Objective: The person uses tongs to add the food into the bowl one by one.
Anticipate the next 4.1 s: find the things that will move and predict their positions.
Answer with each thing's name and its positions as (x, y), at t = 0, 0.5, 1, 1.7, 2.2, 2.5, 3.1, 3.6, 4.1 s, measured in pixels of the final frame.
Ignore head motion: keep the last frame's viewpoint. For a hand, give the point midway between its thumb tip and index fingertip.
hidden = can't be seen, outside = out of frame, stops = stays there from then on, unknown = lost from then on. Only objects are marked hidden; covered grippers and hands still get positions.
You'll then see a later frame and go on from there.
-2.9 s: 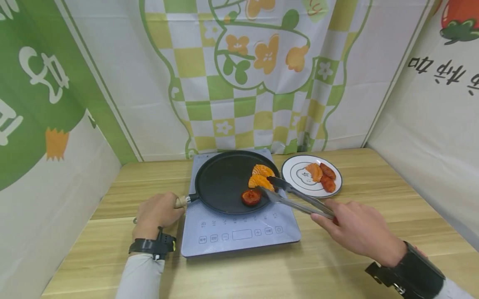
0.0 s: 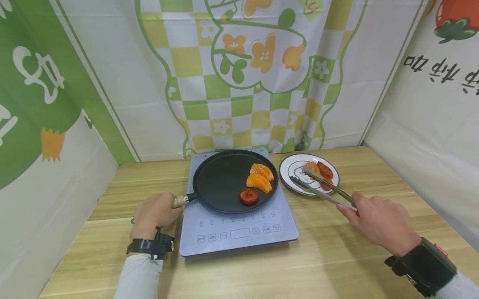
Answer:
metal tongs: (328, 191) (331, 190) (335, 189) (339, 185) (341, 183) (342, 181) (348, 178) stops

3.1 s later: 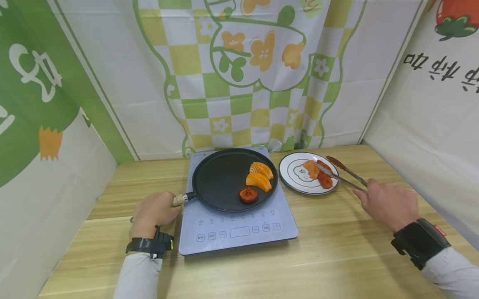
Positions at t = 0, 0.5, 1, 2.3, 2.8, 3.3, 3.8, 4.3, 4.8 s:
metal tongs: (347, 177) (348, 177) (345, 178) (338, 173) (334, 173) stops
right hand: (356, 195) (357, 195) (355, 195) (346, 190) (342, 189) stops

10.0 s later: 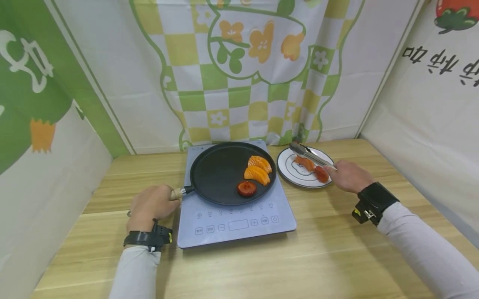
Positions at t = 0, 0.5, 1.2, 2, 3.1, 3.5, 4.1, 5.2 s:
metal tongs: (314, 158) (310, 156) (305, 152) (299, 150) (287, 150) (282, 150) (275, 151) (264, 153)
red tomato slice: (299, 149) (295, 148) (289, 144) (283, 142) (272, 141) (267, 142) (259, 144) (249, 147)
right hand: (322, 173) (318, 171) (315, 169) (307, 166) (292, 163) (291, 164) (284, 164) (275, 164)

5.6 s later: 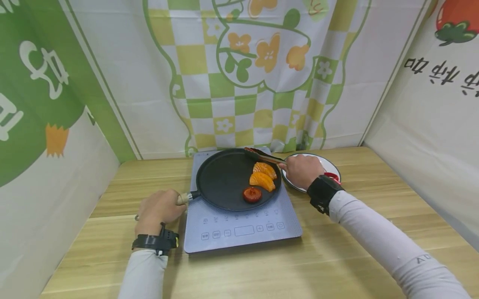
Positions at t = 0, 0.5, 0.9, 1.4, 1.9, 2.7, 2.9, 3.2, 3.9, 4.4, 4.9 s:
metal tongs: (269, 159) (269, 158) (268, 158) (271, 157) (273, 158) (292, 156) (296, 156) (303, 156) (318, 161) (326, 168) (327, 171)
right hand: (280, 169) (280, 169) (278, 168) (280, 166) (282, 168) (303, 171) (307, 172) (313, 172) (328, 178) (335, 184) (336, 187)

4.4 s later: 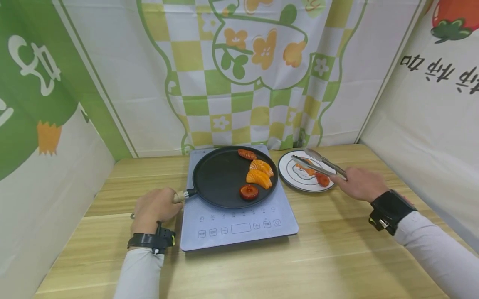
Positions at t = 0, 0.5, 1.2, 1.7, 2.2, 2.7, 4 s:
right hand: (332, 182) (332, 184) (331, 186) (328, 185) (322, 185) stops

